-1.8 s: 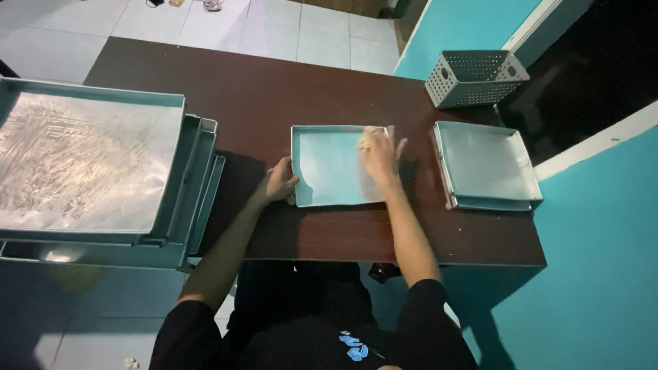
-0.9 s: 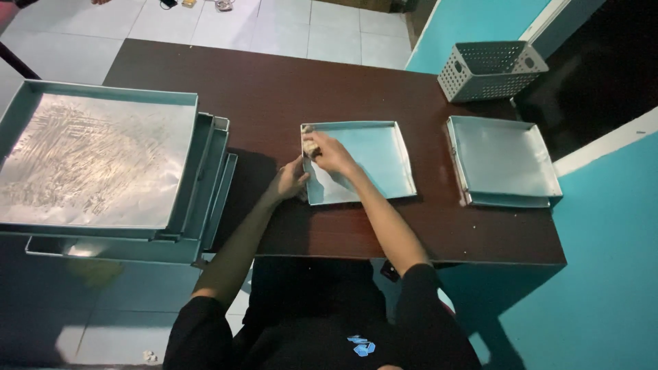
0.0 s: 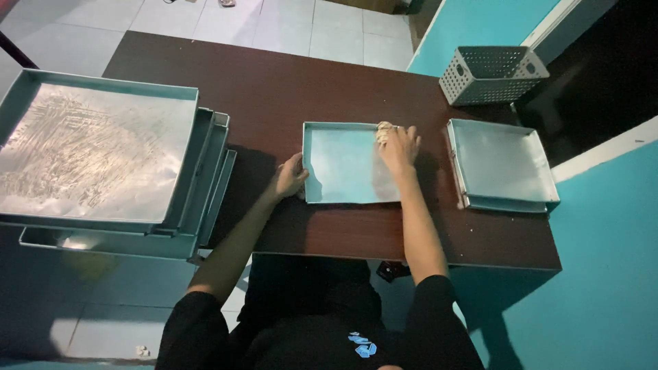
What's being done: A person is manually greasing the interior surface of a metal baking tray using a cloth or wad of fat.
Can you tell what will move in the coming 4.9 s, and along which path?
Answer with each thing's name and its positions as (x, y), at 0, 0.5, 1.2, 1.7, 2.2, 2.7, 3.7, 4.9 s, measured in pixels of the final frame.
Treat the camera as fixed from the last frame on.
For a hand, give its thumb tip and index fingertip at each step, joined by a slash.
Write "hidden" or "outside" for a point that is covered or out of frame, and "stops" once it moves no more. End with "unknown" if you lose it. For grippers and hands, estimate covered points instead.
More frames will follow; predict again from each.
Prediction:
small rectangular metal baking tray: (355, 162) (356, 162) (357, 162) (355, 160) (336, 149) (336, 150) (334, 151) (327, 146)
crumpled checkered cloth: (385, 134) (311, 157) (342, 138) (321, 175) (370, 158) (309, 171) (374, 154) (389, 135)
left hand: (309, 169)/(306, 152) (309, 169)/(311, 157) (311, 175)/(313, 162) (312, 170)/(313, 161) (291, 162)/(291, 156) (292, 163)/(287, 148) (292, 165)/(292, 161) (290, 162)/(286, 150)
right hand: (382, 144)/(389, 134) (312, 168)/(306, 152) (340, 151)/(338, 135) (332, 183)/(312, 174) (374, 171)/(366, 156) (318, 186)/(298, 171) (370, 155)/(377, 142) (387, 136)/(393, 123)

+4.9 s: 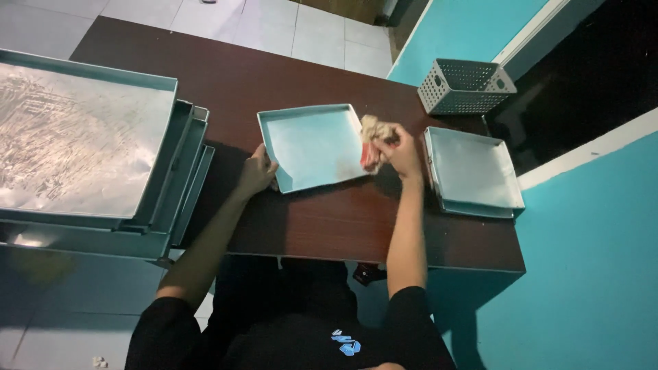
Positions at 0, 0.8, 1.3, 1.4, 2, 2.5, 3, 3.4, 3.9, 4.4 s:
small rectangular metal baking tray: (314, 147) (304, 124) (365, 149) (372, 153) (488, 158) (489, 164) (494, 166) (487, 167) stops
crumpled checkered cloth: (374, 139) (327, 200) stops
left hand: (275, 161)/(271, 149) (261, 147)/(246, 129) (291, 152)/(290, 132) (292, 156)/(293, 136) (284, 162)/(279, 148) (281, 161)/(276, 149) (280, 163)/(274, 147) (282, 163)/(276, 150) (282, 166)/(278, 162) (283, 169)/(279, 163)
right hand: (373, 139)/(379, 127) (363, 129)/(369, 116) (395, 161)/(398, 165) (413, 174)/(412, 179) (496, 197)/(491, 203) (494, 197)/(489, 203) (502, 197)/(493, 205) (489, 202)/(486, 212) stops

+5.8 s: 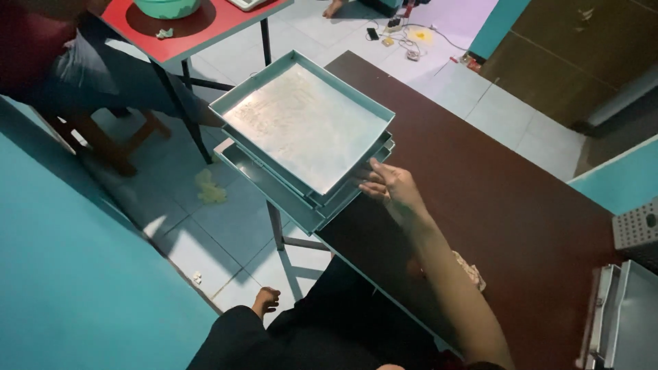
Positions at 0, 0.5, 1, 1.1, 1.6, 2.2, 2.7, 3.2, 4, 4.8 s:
crumpled checkered cloth: (468, 272) (468, 272) (468, 272) (468, 272) (468, 272) (468, 272) (468, 272) (468, 272) (432, 267) (473, 199)
grease-streaked metal baking tray: (301, 123) (302, 120) (305, 121) (305, 120) (428, 111) (467, 189) (456, 193) (470, 198) (479, 206) (489, 240)
left hand: (289, 293)/(286, 296) (313, 341)/(310, 343) unknown
right hand: (369, 154)/(370, 161) (354, 144)/(354, 159) (352, 140)/(359, 159) (356, 138)/(361, 157) (495, 165)/(484, 166) (511, 226)/(510, 227) (502, 228)/(501, 232) (516, 231)/(519, 237) (423, 283)/(431, 261) (466, 204)/(479, 191)

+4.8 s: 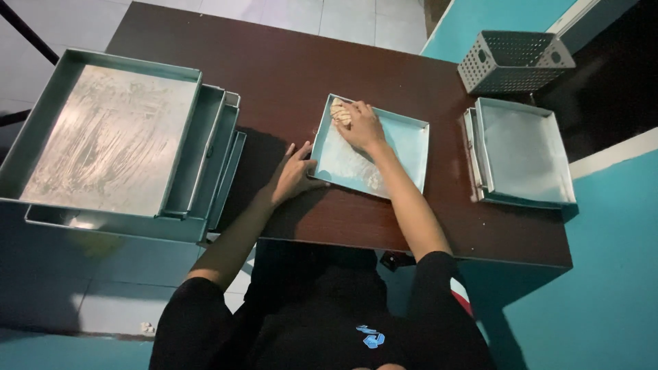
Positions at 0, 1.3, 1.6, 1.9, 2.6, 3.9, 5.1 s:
crumpled checkered cloth: (342, 114) (330, 138) (326, 155) (332, 168) (391, 190) (392, 129) (381, 120)
grease-streaked metal baking tray: (370, 147) (371, 149) (371, 150) (373, 153) (374, 151) (365, 160) (361, 153)
left hand: (323, 184)/(317, 173) (323, 182)/(313, 172) (328, 180)/(321, 168) (324, 180)/(318, 169) (323, 180)/(316, 171) (315, 164)/(315, 145) (316, 163)/(309, 147)
right hand: (338, 123)/(343, 104) (338, 146)/(327, 129) (335, 160)/(318, 150) (332, 174)/(319, 167) (403, 194)/(382, 187) (381, 141)/(389, 119) (379, 127)/(383, 114)

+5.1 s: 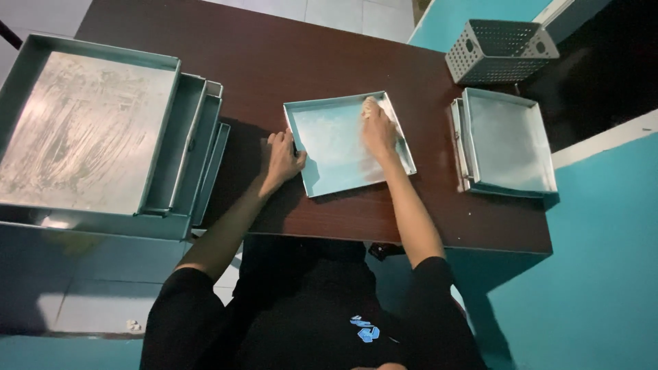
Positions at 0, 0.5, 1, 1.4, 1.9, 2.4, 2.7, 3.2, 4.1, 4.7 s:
crumpled checkered cloth: (369, 109) (328, 112) (301, 126) (382, 109) (328, 114) (311, 138) (377, 110) (362, 118) (308, 149) (369, 123)
grease-streaked metal baking tray: (349, 143) (348, 144) (348, 145) (344, 144) (349, 144) (349, 149) (338, 137) (342, 131) (345, 136) (335, 127)
left hand: (303, 153)/(296, 136) (304, 153)/(296, 138) (303, 151)/(292, 129) (300, 149)/(293, 132) (301, 149)/(297, 132) (297, 148)/(291, 129) (291, 144)/(279, 119) (293, 131)/(281, 112) (291, 130)/(283, 112) (284, 126)/(271, 106)
right hand: (367, 116)/(371, 103) (328, 121)/(327, 106) (299, 130)/(297, 119) (377, 111)/(383, 100) (326, 124)/(325, 107) (313, 146)/(307, 132) (371, 113)/(376, 101) (354, 123)/(363, 108) (305, 159)/(299, 145) (360, 129)/(368, 115)

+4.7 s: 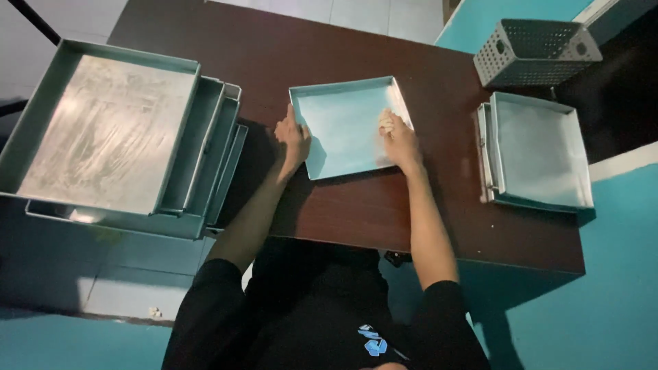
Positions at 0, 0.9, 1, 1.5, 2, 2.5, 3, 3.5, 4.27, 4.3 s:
crumpled checkered cloth: (387, 123) (352, 132) (386, 113) (364, 110) (318, 124) (402, 99) (342, 112) (364, 115) (331, 140) (329, 143)
grease-streaked metal baking tray: (353, 127) (356, 133) (358, 133) (361, 136) (362, 135) (357, 134) (362, 132) (364, 135) (359, 142) (359, 143)
left hand: (302, 126)/(290, 105) (304, 126)/(296, 107) (305, 127)/(298, 107) (312, 125)/(310, 121) (318, 123)/(309, 121) (307, 120)/(309, 122) stops
right hand: (378, 130)/(387, 115) (353, 123)/(352, 127) (380, 109)/(384, 109) (359, 120)/(364, 100) (314, 132)/(315, 114) (391, 101)/(397, 95) (338, 121)/(340, 99) (363, 101)/(364, 108) (325, 147)/(316, 127) (329, 152)/(316, 132)

